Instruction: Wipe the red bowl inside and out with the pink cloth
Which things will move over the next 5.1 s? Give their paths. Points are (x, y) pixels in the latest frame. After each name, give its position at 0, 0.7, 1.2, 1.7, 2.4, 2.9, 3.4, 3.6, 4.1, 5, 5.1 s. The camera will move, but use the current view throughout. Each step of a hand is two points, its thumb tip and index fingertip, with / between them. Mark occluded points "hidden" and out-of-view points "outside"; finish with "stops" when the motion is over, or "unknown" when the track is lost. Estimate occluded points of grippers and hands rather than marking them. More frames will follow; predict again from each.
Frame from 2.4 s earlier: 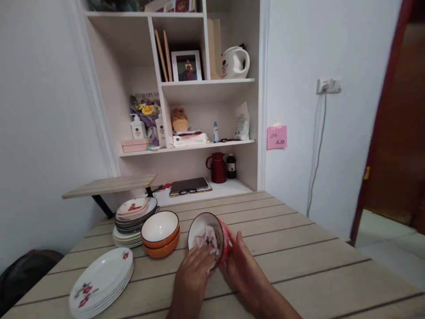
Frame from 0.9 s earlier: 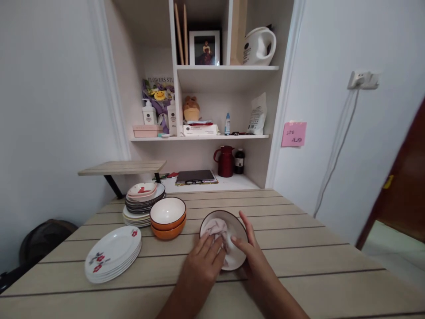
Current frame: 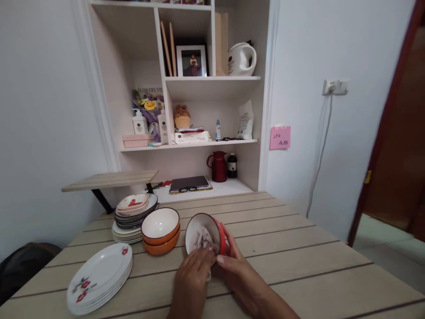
red bowl with white interior: (205, 239) (207, 249) (220, 247) (219, 245) (215, 248) (220, 249) (220, 246) (202, 246) (220, 251) (206, 244) (210, 244)
pink cloth: (203, 244) (211, 259) (211, 246) (210, 246) (217, 259) (210, 250) (209, 250) (200, 256) (218, 254) (203, 252) (206, 251)
left hand: (207, 267)/(215, 253) (220, 276)/(226, 263) (221, 267)/(224, 261) (216, 268)/(221, 260) (225, 277)/(232, 265) (218, 270)/(220, 264) (217, 271)/(222, 264) (210, 269)/(216, 260) (227, 278)/(233, 268) (213, 274)/(219, 262) (218, 277)/(223, 264)
right hand: (218, 255)/(220, 224) (219, 249)/(218, 230) (231, 241)/(231, 222) (225, 248)/(230, 221) (228, 244)/(227, 228) (229, 245)/(231, 224) (227, 247)/(232, 224) (215, 257)/(220, 228) (230, 245)/(227, 237) (218, 257)/(220, 232) (221, 256)/(222, 234)

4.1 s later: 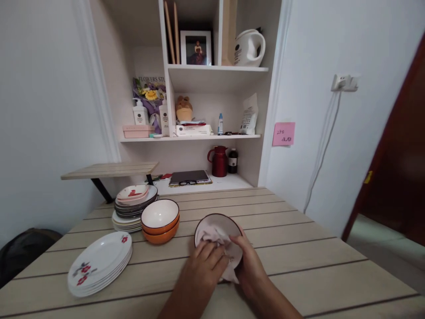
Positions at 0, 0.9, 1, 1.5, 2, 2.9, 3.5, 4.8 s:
red bowl with white interior: (218, 242) (205, 236) (208, 236) (220, 240) (219, 236) (219, 239) (219, 238) (214, 245)
pink cloth: (216, 245) (202, 243) (205, 242) (208, 235) (206, 236) (214, 241) (207, 235) (213, 247)
left hand: (225, 268)/(231, 259) (210, 264)/(217, 253) (215, 266)/(221, 255) (217, 258)/(219, 254) (212, 260)/(218, 252) (224, 267)/(229, 259) (214, 257)/(217, 255) (206, 255)/(214, 242)
right hand: (229, 237)/(225, 229) (216, 248)/(219, 225) (219, 247)/(220, 226) (229, 238)/(230, 219) (224, 238)/(229, 221) (229, 235)/(226, 229) (225, 241)/(227, 222) (223, 245)/(222, 222)

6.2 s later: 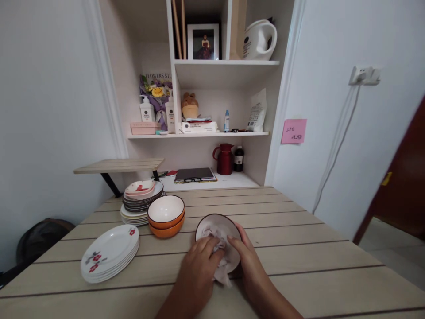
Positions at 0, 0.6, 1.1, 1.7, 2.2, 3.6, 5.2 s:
red bowl with white interior: (219, 243) (217, 244) (216, 244) (219, 246) (208, 233) (223, 239) (226, 246)
pink cloth: (220, 248) (218, 253) (217, 255) (213, 250) (206, 243) (216, 243) (224, 254)
left hand: (209, 265)/(225, 254) (210, 282)/(229, 252) (209, 278)/(228, 251) (224, 265)/(221, 266) (219, 256)/(222, 248) (235, 269)/(239, 252) (237, 276)/(240, 269)
right hand: (228, 235)/(229, 221) (226, 232)/(224, 222) (225, 232)/(224, 221) (228, 230)/(224, 222) (219, 243)/(223, 218) (234, 245)/(235, 221) (240, 248)/(233, 233)

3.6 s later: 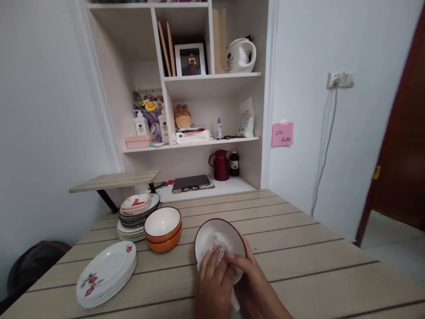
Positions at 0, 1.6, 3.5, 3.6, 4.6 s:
red bowl with white interior: (220, 250) (225, 257) (219, 260) (219, 259) (216, 269)
pink cloth: (214, 254) (223, 265) (212, 264) (216, 265) (207, 267)
left hand: (234, 280)/(238, 262) (236, 287)/(239, 279) (226, 296)/(231, 279) (229, 294)/(236, 274) (219, 299)/(221, 294)
right hand: (230, 255)/(232, 229) (237, 257)/(231, 242) (229, 265)/(233, 238) (229, 263)/(234, 238) (227, 264)/(227, 239)

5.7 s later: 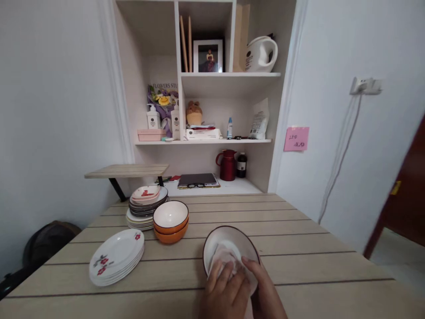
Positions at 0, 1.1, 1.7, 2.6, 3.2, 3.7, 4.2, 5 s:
pink cloth: (225, 261) (225, 259) (216, 256) (229, 261) (214, 258) (230, 262) (214, 255) (227, 260)
left hand: (244, 295)/(249, 281) (245, 291)/(247, 277) (227, 287)/(228, 279) (247, 289)/(251, 269) (224, 290)/(226, 283) (251, 296)/(254, 279) (225, 293)/(227, 285) (245, 291)/(248, 271)

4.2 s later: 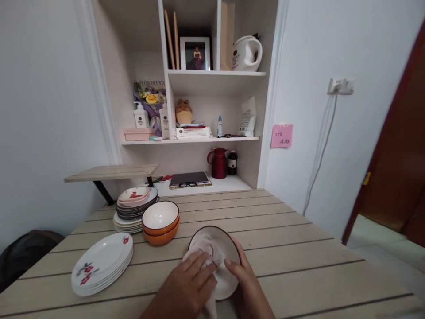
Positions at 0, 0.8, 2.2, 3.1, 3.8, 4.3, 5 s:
pink cloth: (204, 253) (216, 258) (216, 263) (219, 262) (211, 257) (217, 261) (216, 258)
left hand: (215, 290)/(217, 282) (234, 286)/(237, 267) (231, 303)/(235, 285) (238, 298)/(242, 279) (222, 294)/(228, 274) (235, 296)/(238, 279) (231, 288)/(235, 270)

